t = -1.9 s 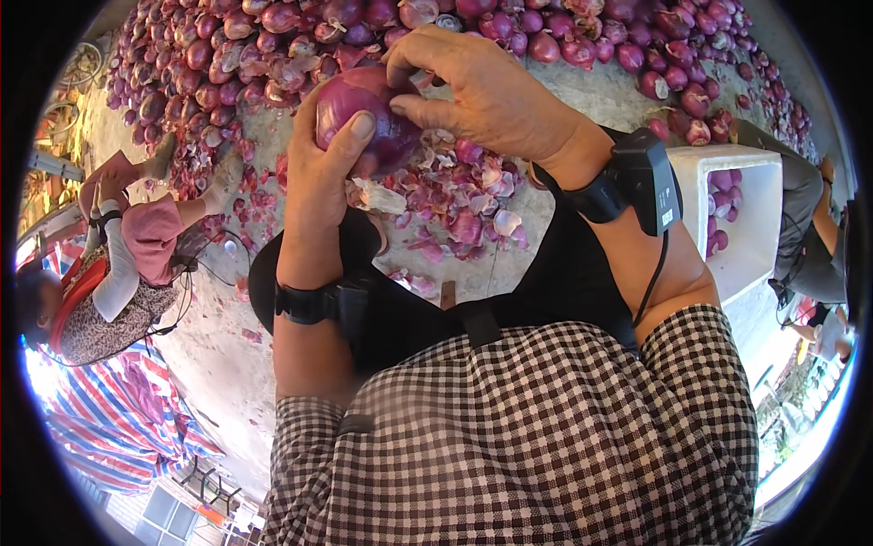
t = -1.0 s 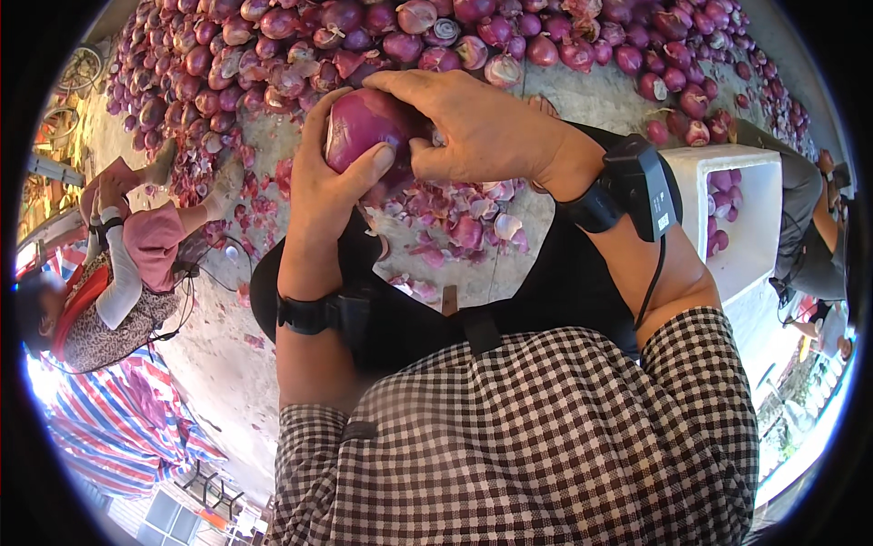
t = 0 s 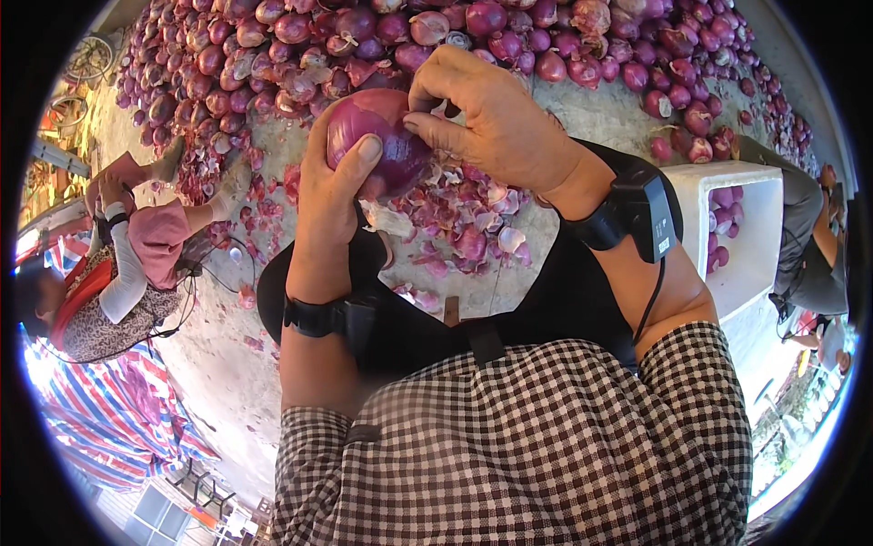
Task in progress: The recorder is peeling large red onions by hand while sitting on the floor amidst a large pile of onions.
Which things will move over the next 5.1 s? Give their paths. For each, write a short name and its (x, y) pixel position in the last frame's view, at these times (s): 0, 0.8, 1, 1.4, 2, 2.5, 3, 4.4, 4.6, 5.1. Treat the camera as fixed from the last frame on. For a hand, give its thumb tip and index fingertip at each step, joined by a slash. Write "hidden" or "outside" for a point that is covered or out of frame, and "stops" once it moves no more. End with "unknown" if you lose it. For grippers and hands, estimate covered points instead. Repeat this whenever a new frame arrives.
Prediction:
large red onion: (379, 142) (373, 153) (383, 153) (398, 156) (398, 157) (400, 156) (404, 163) (400, 156) (400, 155) (402, 165)
left hand: (373, 140)/(359, 102) (316, 152)/(359, 111) (361, 153)/(373, 103) (409, 163)/(375, 106) (411, 166)/(377, 105) (407, 165)/(381, 108) (412, 174)/(383, 109) (421, 176)/(376, 104) (420, 176)/(375, 103) (395, 184)/(377, 106)
right hand: (414, 129)/(426, 105) (476, 78)/(469, 54) (422, 138)/(408, 95) (428, 157)/(418, 114) (432, 150)/(410, 107) (442, 130)/(414, 99) (451, 118)/(419, 108) (433, 134)/(411, 108) (424, 131)/(424, 107) (461, 78)/(468, 66)

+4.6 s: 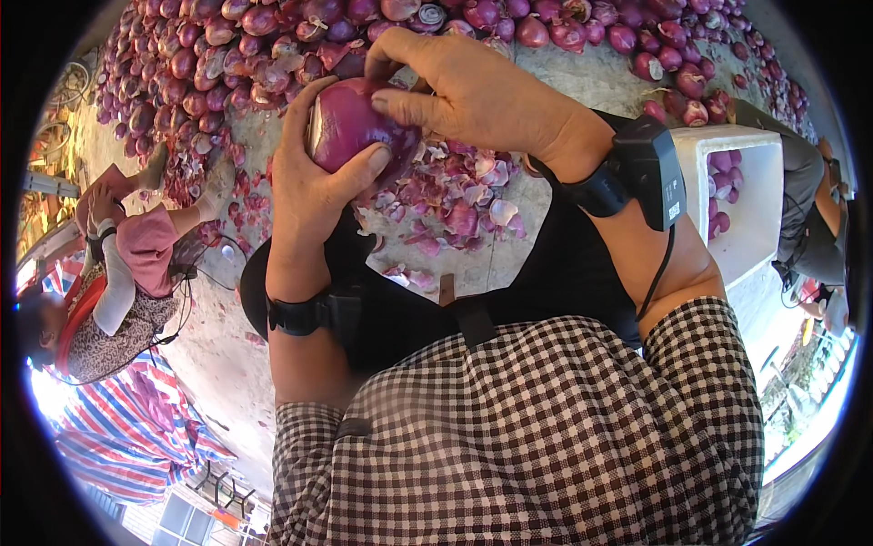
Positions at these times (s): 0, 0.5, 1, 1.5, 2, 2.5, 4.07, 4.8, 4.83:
large red onion: (363, 131) (365, 141) (349, 128) (363, 132) (356, 129) (355, 124) (343, 125) (365, 134) (364, 134)
left hand: (385, 151)/(335, 80) (353, 162)/(337, 83) (340, 139)/(322, 79) (362, 141)/(337, 83) (358, 139)/(328, 82) (354, 130)/(325, 77) (239, 149)/(311, 95) (300, 180)/(347, 93) (303, 184)/(346, 92)
right hand: (385, 103)/(385, 78) (425, 45)/(432, 32) (378, 114)/(365, 69) (392, 95)/(375, 70) (384, 116)/(365, 68) (383, 98)/(391, 80) (362, 62)/(384, 60) (392, 42)/(382, 51) (395, 41)/(385, 52)

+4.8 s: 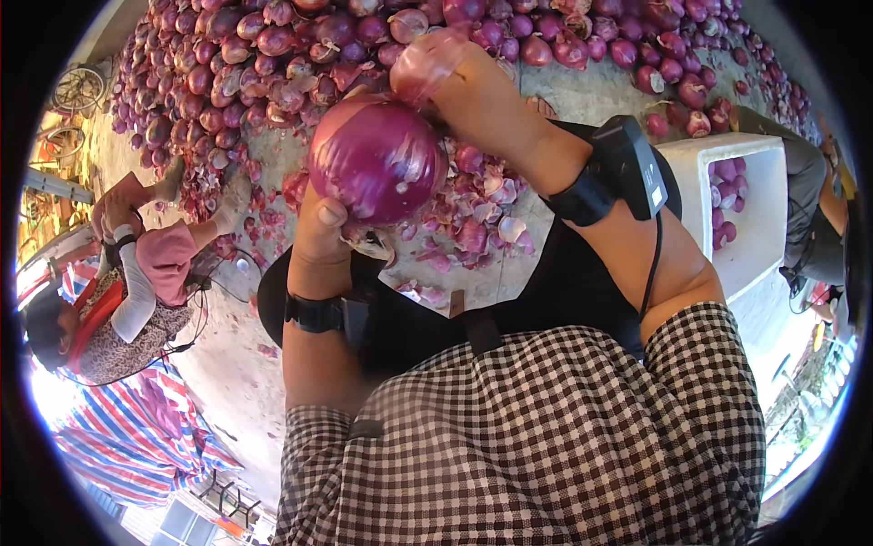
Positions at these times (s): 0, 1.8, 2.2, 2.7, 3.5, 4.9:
large red onion: (377, 160) (372, 148) (374, 152) (393, 156) (383, 154) (339, 166)
left hand: (322, 206)/(359, 119) (392, 189)/(344, 94) (405, 188)/(346, 101) (416, 196)/(374, 107) (413, 191)/(358, 103) (268, 206)/(322, 119)
right hand: (402, 73)/(394, 82) (423, 87)/(416, 65) (407, 138)/(383, 81) (425, 155)/(400, 113) (402, 120)/(414, 101) (384, 79)/(372, 91)

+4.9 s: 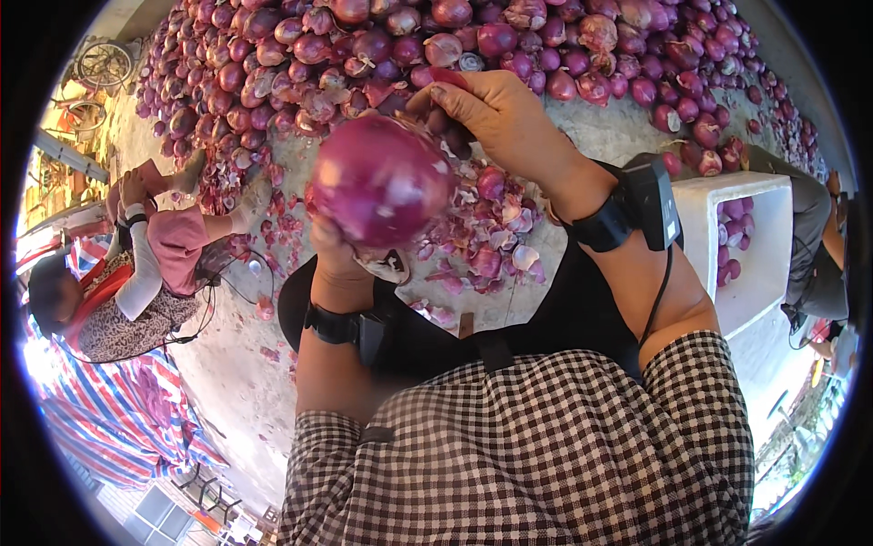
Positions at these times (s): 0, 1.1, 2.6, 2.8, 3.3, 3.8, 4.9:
large red onion: (381, 180) (397, 165) (399, 167) (402, 168) (400, 168) (400, 165) (390, 184)
left hand: (313, 208)/(365, 132) (337, 182)/(383, 133) (356, 156)/(383, 136) (347, 153)/(387, 129) (348, 156)/(386, 133) (355, 152)/(385, 132) (310, 177)/(377, 122)
right hand: (432, 102)/(417, 112) (418, 173)/(408, 102) (449, 145)/(420, 120) (455, 130)/(423, 108) (439, 148)/(428, 118) (434, 143)/(429, 122) (460, 107)/(454, 99)

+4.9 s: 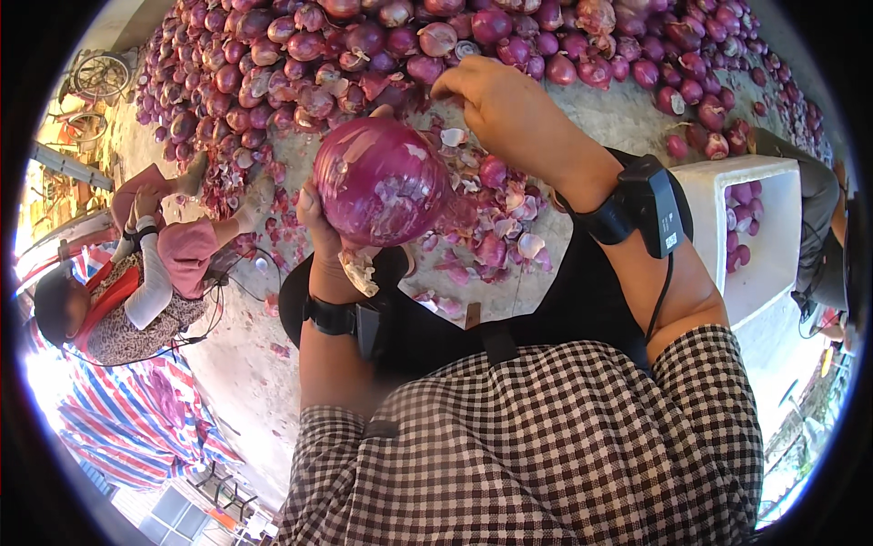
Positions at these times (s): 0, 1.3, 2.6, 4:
large red onion: (381, 180) (381, 177) (404, 181) (399, 181)
left hand: (299, 180)/(366, 119) (313, 186)/(364, 134) (384, 187)/(389, 130) (366, 187)/(386, 138)
right hand: (448, 98)/(442, 91) (441, 122)/(438, 111) (434, 166)/(430, 127) (442, 111)/(451, 101)

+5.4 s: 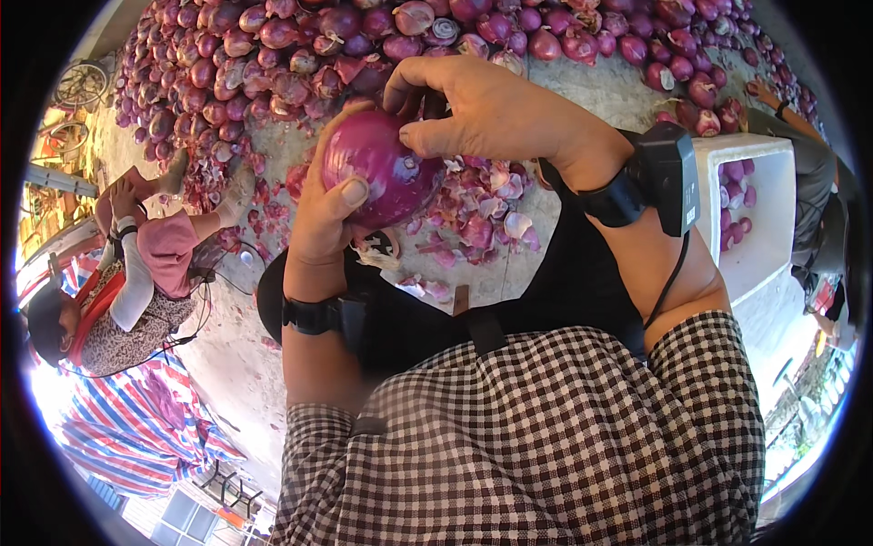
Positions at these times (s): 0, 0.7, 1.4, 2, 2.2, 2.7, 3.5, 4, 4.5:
large red onion: (381, 167) (367, 165) (338, 146) (351, 135) (356, 126) (373, 142) (337, 124) (355, 132) (349, 133)
left hand: (356, 180)/(364, 110) (330, 178)/(353, 116) (253, 154)/(327, 102) (269, 137)/(319, 110) (264, 142)/(317, 113) (299, 145)/(343, 106) (264, 131)/(327, 99) (298, 123)/(340, 100) (304, 122)/(336, 103)
right hand: (407, 135)/(396, 109) (390, 115)/(386, 113) (394, 131)/(373, 76) (366, 164)/(368, 79) (362, 137)/(375, 86) (370, 122)/(377, 102) (408, 136)/(387, 128) (388, 134)/(369, 100) (390, 138)/(373, 115)

